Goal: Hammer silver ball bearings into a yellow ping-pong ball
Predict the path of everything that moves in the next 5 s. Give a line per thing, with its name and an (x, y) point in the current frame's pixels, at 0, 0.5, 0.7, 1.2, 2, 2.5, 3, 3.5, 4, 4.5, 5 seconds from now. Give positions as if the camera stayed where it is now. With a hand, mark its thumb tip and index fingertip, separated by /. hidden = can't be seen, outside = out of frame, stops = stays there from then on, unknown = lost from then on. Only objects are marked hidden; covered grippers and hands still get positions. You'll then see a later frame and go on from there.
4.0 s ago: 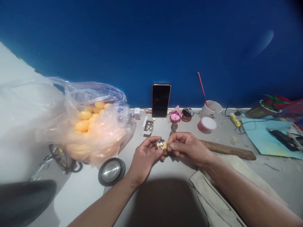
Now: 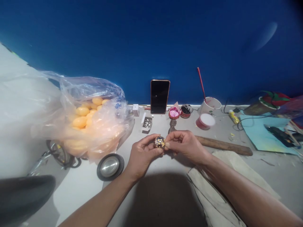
claw hammer with wooden handle: (212, 143) (212, 143) (212, 143) (212, 143) (212, 143) (212, 143) (212, 143) (217, 144) (215, 144) (218, 153) (225, 155)
left hand: (165, 150)/(159, 137) (165, 150)/(159, 137) (165, 150)/(159, 137) (165, 151)/(159, 137) (167, 151)/(163, 137) (167, 152)/(164, 139) (168, 153)/(164, 140) (161, 146)/(156, 133) (161, 148)/(154, 139) (161, 147)/(161, 140) (161, 148)/(162, 142)
right hand: (164, 146)/(166, 146) (164, 146)/(165, 146) (164, 146)/(166, 146) (165, 147)/(166, 147) (166, 147)/(170, 145) (163, 147)/(169, 145) (164, 145)/(169, 144) (185, 137)/(180, 134) (180, 130)/(180, 129) (170, 141)/(172, 135) (172, 139)/(176, 133)

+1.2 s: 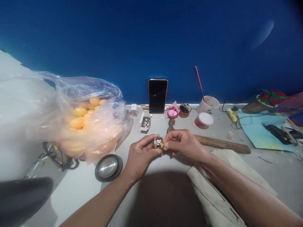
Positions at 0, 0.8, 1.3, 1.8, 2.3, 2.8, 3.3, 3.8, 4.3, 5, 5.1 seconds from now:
claw hammer with wooden handle: (211, 142) (211, 142) (211, 142) (211, 142) (215, 143) (213, 142) (216, 153) (223, 155) (221, 153) (223, 152) (223, 152)
left hand: (164, 151)/(158, 137) (165, 151)/(161, 137) (166, 152)/(163, 139) (166, 153)/(162, 140) (159, 146)/(154, 132) (159, 147)/(152, 139) (159, 147)/(159, 140) (159, 148)/(160, 142) (159, 149)/(159, 142) (155, 149)/(156, 133) (155, 148)/(155, 132)
right hand: (163, 147)/(165, 146) (164, 147)/(168, 144) (162, 146)/(167, 145) (162, 145)/(167, 144) (183, 136)/(179, 133) (178, 129)/(179, 129) (169, 141)/(170, 135) (170, 138)/(174, 132) (170, 139)/(175, 133) (172, 135)/(178, 128) (174, 133)/(180, 127)

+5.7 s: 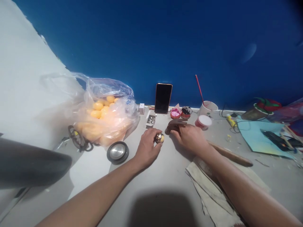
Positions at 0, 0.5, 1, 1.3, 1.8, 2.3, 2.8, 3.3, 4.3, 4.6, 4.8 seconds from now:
right hand: (174, 130)/(178, 131) (173, 130)/(176, 131) (170, 130)/(173, 129) (171, 130)/(177, 127) (169, 132)/(176, 130) stops

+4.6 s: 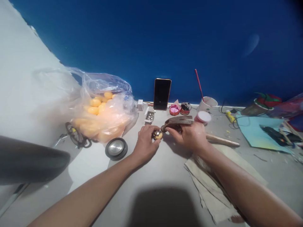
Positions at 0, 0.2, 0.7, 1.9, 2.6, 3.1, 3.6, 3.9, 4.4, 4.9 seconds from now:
left hand: (156, 139)/(160, 132) (156, 139)/(158, 130) (156, 141)/(158, 132) (158, 140)/(159, 133) (158, 140)/(160, 132) (158, 140)/(157, 130) (157, 139)/(160, 127) (161, 140)/(159, 128) (159, 138)/(159, 130) (163, 135)/(162, 127)
right hand: (167, 127)/(175, 124) (167, 128)/(173, 125) (166, 129)/(173, 125) (165, 130)/(172, 126) (165, 130)/(173, 128) (166, 130)/(172, 126) (166, 129)/(174, 125) (167, 128)/(176, 125) (168, 126)/(177, 126) (174, 128)/(176, 125)

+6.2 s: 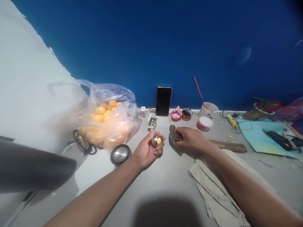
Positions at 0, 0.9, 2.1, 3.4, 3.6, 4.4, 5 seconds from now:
yellow ping-pong ball with silver studs: (157, 141) (158, 144) (169, 154) (161, 138) (160, 137) (159, 139) (157, 142)
left hand: (154, 128)/(159, 136) (155, 129)/(162, 136) (153, 130)/(161, 134) (163, 143)/(162, 134) (164, 141)/(158, 133) (159, 137)/(161, 132) (157, 129)/(160, 137)

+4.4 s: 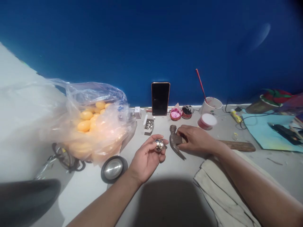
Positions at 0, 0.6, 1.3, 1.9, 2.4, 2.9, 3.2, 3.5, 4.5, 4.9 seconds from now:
yellow ping-pong ball with silver studs: (159, 146) (157, 150) (166, 143) stops
left hand: (158, 144)/(160, 138) (155, 136)/(160, 144) (166, 145)/(160, 132) (169, 149)/(165, 141) (168, 151)/(165, 139) (169, 151)/(167, 138) (165, 148)/(167, 137) (171, 154)/(164, 142) (160, 147)/(163, 140) (161, 148)/(162, 144)
right hand: (181, 144)/(182, 140) (181, 144)/(182, 140) (166, 150)/(161, 138) (167, 149)/(162, 136) (167, 149)/(162, 139) (168, 148)/(165, 141) (167, 150)/(163, 139) (167, 150)/(167, 144) (167, 151)/(163, 140) (165, 154)/(161, 141)

